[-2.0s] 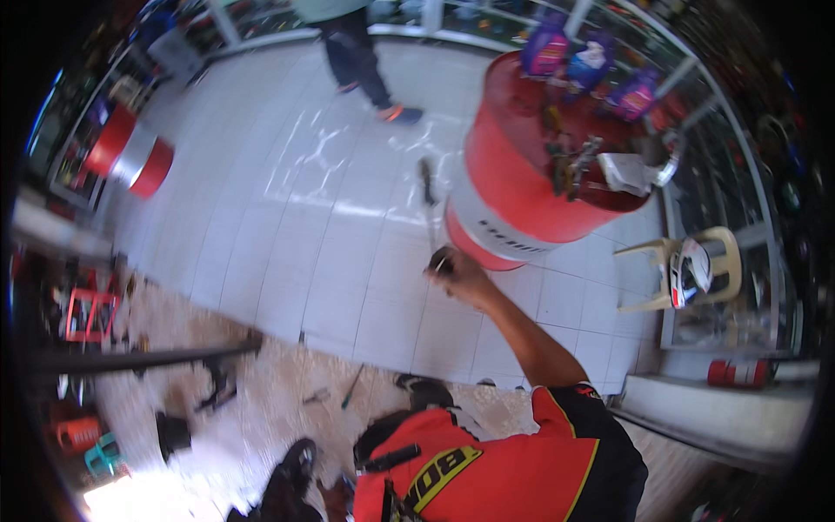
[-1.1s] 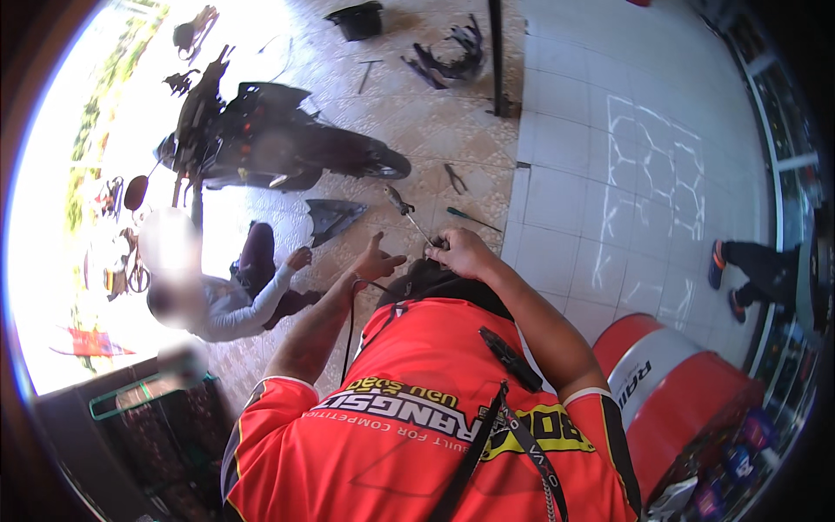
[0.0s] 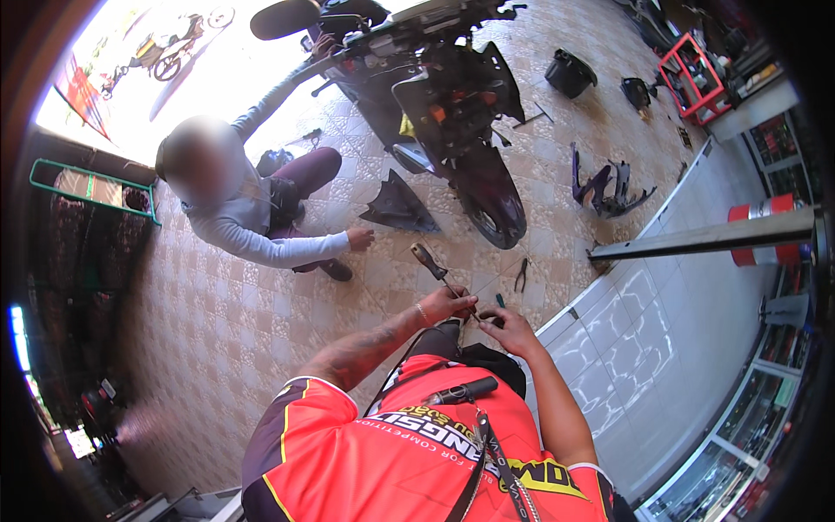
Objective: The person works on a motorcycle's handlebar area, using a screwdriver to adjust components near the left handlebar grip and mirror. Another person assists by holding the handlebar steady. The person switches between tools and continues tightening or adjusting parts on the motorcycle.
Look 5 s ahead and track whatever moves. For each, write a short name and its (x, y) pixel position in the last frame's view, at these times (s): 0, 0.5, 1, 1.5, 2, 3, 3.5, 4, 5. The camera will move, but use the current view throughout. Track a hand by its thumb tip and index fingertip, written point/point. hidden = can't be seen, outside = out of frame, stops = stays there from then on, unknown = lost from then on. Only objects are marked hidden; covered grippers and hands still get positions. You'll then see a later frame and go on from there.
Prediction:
screwdriver with worn yellow-black handle: (438, 273) (448, 265) (444, 260) (484, 269) (531, 338) (603, 417) (600, 404) (588, 437) (515, 396)
left hand: (475, 297)/(470, 307) (462, 290)/(457, 304) (431, 305)/(446, 287) (482, 288)/(468, 291) (524, 350)/(508, 354) (591, 422)/(581, 419) (590, 413)/(579, 409) (572, 454)/(561, 450) (521, 417)/(511, 419)
right hand: (482, 326)/(484, 316) (565, 426)/(563, 428) (534, 414)/(537, 417) (530, 472)/(527, 474) outside (472, 518)/(464, 516) (499, 504)/(493, 502) (515, 501)/(508, 500) (541, 466)/(539, 456)

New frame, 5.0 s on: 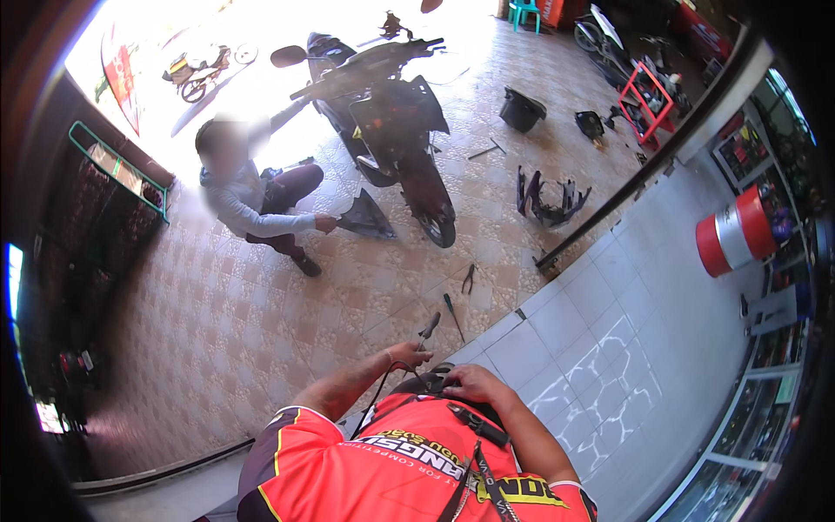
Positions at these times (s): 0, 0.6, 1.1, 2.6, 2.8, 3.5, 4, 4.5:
screwdriver with worn yellow-black handle: (428, 331) (384, 309) (345, 276) (320, 173) (318, 176) (318, 175) (319, 183) (313, 171)
small orange handlebar clamp: hidden hidden (405, 105) (392, 98) (376, 96) (318, 86) (313, 74) (311, 74)
left hand: (434, 354)/(427, 360) (398, 327)/(397, 335) (359, 287)/(359, 294) (328, 182)/(324, 190) (326, 186)/(323, 191) (323, 185)/(322, 191) (325, 194)/(329, 197) (321, 181)/(318, 187)
right hand: (446, 393)/(446, 385) (425, 323)/(423, 319) (439, 217)/(443, 214) (393, 108)/(401, 106) (382, 99)/(384, 106) (324, 99)/(331, 99) (319, 89)/(319, 86) (316, 86)/(321, 79)

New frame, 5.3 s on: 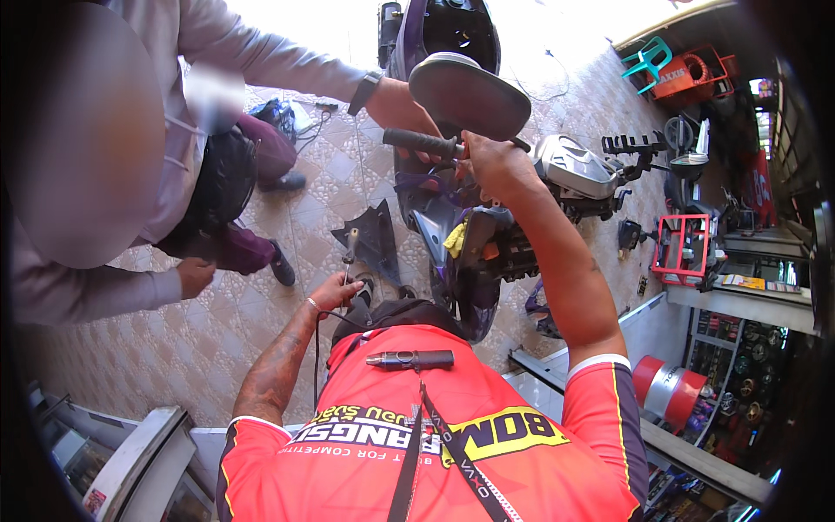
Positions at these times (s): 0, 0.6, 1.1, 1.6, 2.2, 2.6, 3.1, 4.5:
screwdriver with worn yellow-black handle: (350, 252) (348, 252) (348, 252) (348, 254) (356, 245) (357, 236) (374, 230) (655, 167)
left hand: (363, 284)/(356, 287) (362, 282)/(357, 287) (361, 284)/(356, 289) (361, 284)/(356, 289) (369, 279)/(363, 283) (377, 280)/(373, 279) (388, 280)/(381, 256) (458, 179)/(469, 147)
right hand: (464, 164)/(470, 156) (468, 166)/(477, 150) (472, 166)/(479, 151) (472, 167)/(480, 149) (373, 241)/(389, 233) (356, 238)/(371, 232) (371, 250)/(375, 231) (665, 155)/(703, 136)

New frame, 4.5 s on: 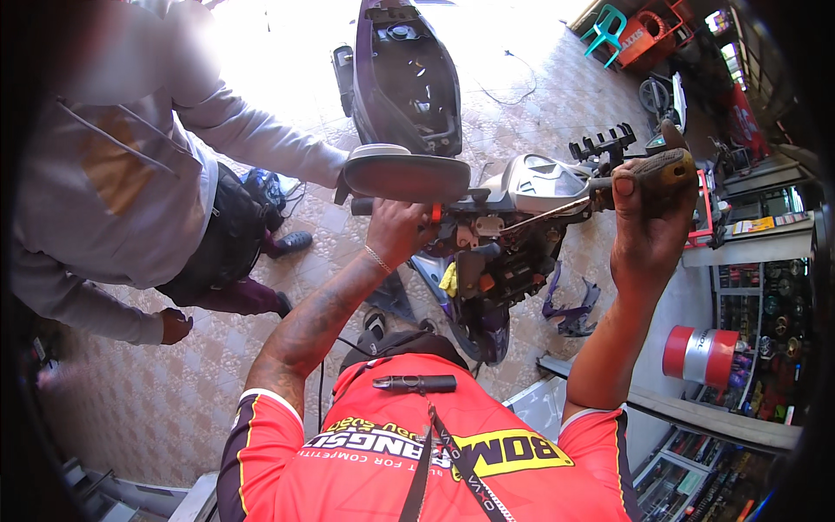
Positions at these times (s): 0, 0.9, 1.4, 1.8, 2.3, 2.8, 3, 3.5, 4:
screwdriver with worn yellow-black handle: (611, 191) (531, 177) (522, 186) (498, 188) (500, 184) (483, 186) (483, 192) (489, 185) (480, 197)
right hand: (617, 178)/(661, 134) (528, 184)/(552, 118) (524, 204)/(539, 139) (503, 203)/(514, 151) (498, 192)/(518, 143) (480, 196)/(500, 133) (494, 189)/(493, 132) (492, 195)/(490, 138) (477, 194)/(494, 140)

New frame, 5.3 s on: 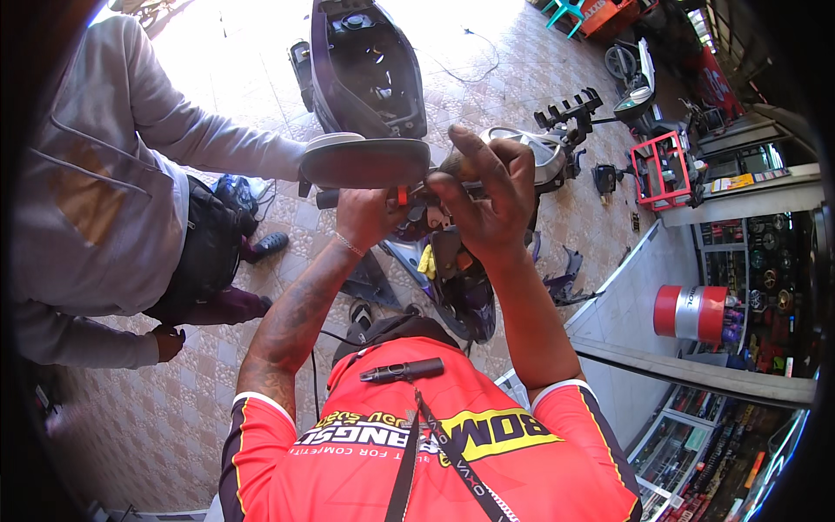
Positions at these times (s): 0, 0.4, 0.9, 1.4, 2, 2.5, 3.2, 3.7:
right hand: (456, 171)/(460, 125) (453, 177)/(456, 138) (441, 174)/(465, 129) (444, 172)/(456, 126) (427, 185)/(447, 135) (448, 182)/(460, 133) (417, 201)/(452, 132) (450, 180)/(455, 127)

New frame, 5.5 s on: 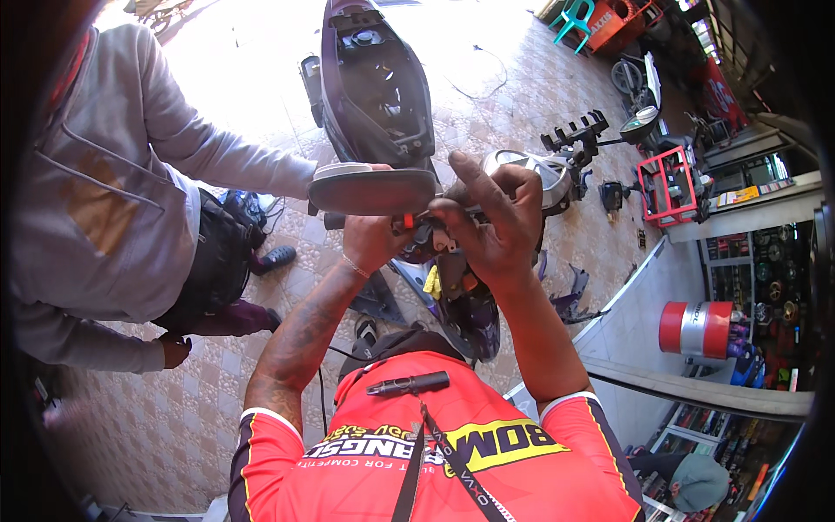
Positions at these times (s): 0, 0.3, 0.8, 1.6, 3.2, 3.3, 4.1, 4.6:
screwdriver with worn yellow-black handle: (453, 197) (456, 187) (454, 186) (461, 183) (482, 394) (482, 398) (530, 486) (458, 443)
small orange handlebar clamp: (408, 221) (408, 216) (408, 216) (408, 214) (396, 185) (398, 190) hidden hidden
left hand: (411, 226)/(411, 195) (413, 222)/(411, 191) (412, 223)/(409, 194) (418, 222)/(409, 192) (402, 212)/(393, 194) (408, 219)/(397, 203) (504, 480)/(511, 463) (452, 451)/(444, 442)
right hand: (451, 201)/(461, 153) (461, 189)/(466, 140) (446, 200)/(462, 147) (448, 189)/(462, 140) (475, 389)/(485, 378) (475, 392)/(485, 381) (530, 488)/(535, 480) (388, 508)/(386, 512)

